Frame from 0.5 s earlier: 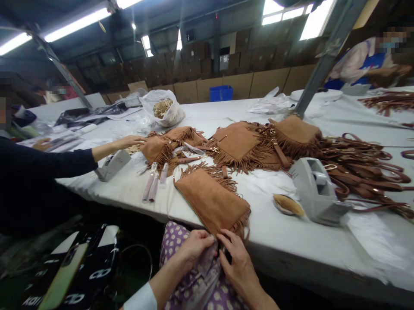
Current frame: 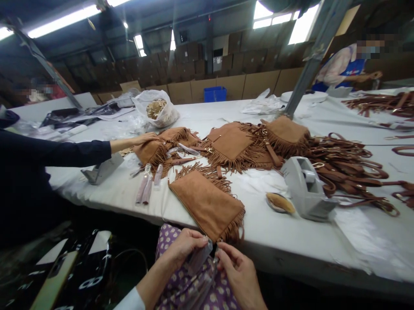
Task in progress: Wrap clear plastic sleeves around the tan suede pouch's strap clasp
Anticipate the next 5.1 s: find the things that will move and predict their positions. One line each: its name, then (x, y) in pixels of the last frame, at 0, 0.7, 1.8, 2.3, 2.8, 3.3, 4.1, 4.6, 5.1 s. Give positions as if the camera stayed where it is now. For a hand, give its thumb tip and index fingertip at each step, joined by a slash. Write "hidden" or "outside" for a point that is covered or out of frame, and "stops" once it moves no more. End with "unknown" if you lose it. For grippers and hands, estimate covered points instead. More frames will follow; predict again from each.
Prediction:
clear plastic sleeve: (201, 257) (198, 254) (193, 252) (192, 253) (191, 253) (194, 247) (196, 245) (193, 252) (194, 253)
left hand: (211, 240)/(209, 246) (206, 237)/(203, 240) (195, 245)/(190, 247) (185, 233)/(187, 252) (186, 247)/(181, 257) (201, 245)/(198, 258) (200, 242)/(202, 254) (194, 240)/(201, 255) (197, 244)/(192, 251)
right hand: (218, 249)/(216, 243) (205, 239)/(206, 245) (203, 239)/(207, 248) (201, 240)/(204, 247) (200, 240)/(203, 248) (200, 238)/(203, 251) (201, 238)/(205, 253) (201, 238)/(206, 257) (200, 239)/(205, 252)

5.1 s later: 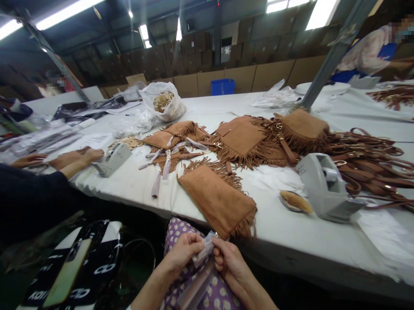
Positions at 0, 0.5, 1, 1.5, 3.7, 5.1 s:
clear plastic sleeve: (205, 249) (207, 242) (212, 248) (211, 241) (216, 243) hidden
left hand: (209, 240)/(203, 247) (209, 241)/(211, 247) (212, 245)/(212, 239) (211, 251)/(218, 240) unknown
right hand: (212, 236)/(217, 248) (212, 236)/(215, 246) (214, 237)/(216, 246) (215, 231)/(213, 242) (219, 240)/(218, 257) (358, 197)/(358, 203)

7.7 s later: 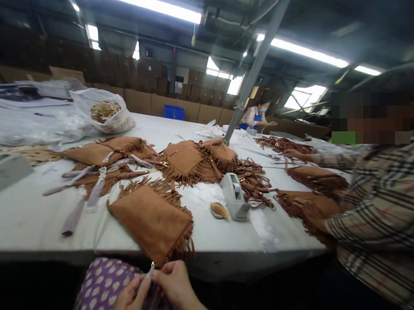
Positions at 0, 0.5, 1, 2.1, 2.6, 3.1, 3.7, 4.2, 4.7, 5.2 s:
clear plastic sleeve: (148, 277) (148, 273) (147, 269) hidden hidden (135, 266) (138, 288) (142, 273) (140, 274) (132, 285)
tan suede fringed pouch: (151, 220) (152, 219) (153, 218) hidden hidden (148, 212) (146, 215) (146, 218) stops

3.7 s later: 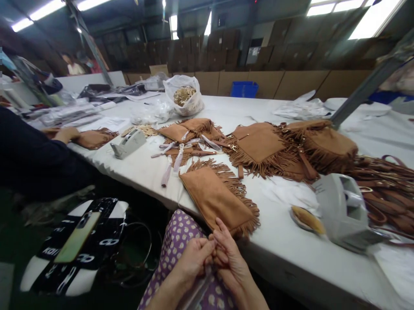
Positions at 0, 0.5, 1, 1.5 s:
clear plastic sleeve: (210, 258) (212, 247) (211, 247) (205, 252)
left hand: (217, 238)/(216, 255) (213, 244)/(214, 252) (214, 235)/(213, 251) (206, 243)/(208, 254)
right hand: (216, 232)/(217, 219) (219, 244)/(221, 223) (245, 239)/(249, 226) (255, 226)/(259, 218)

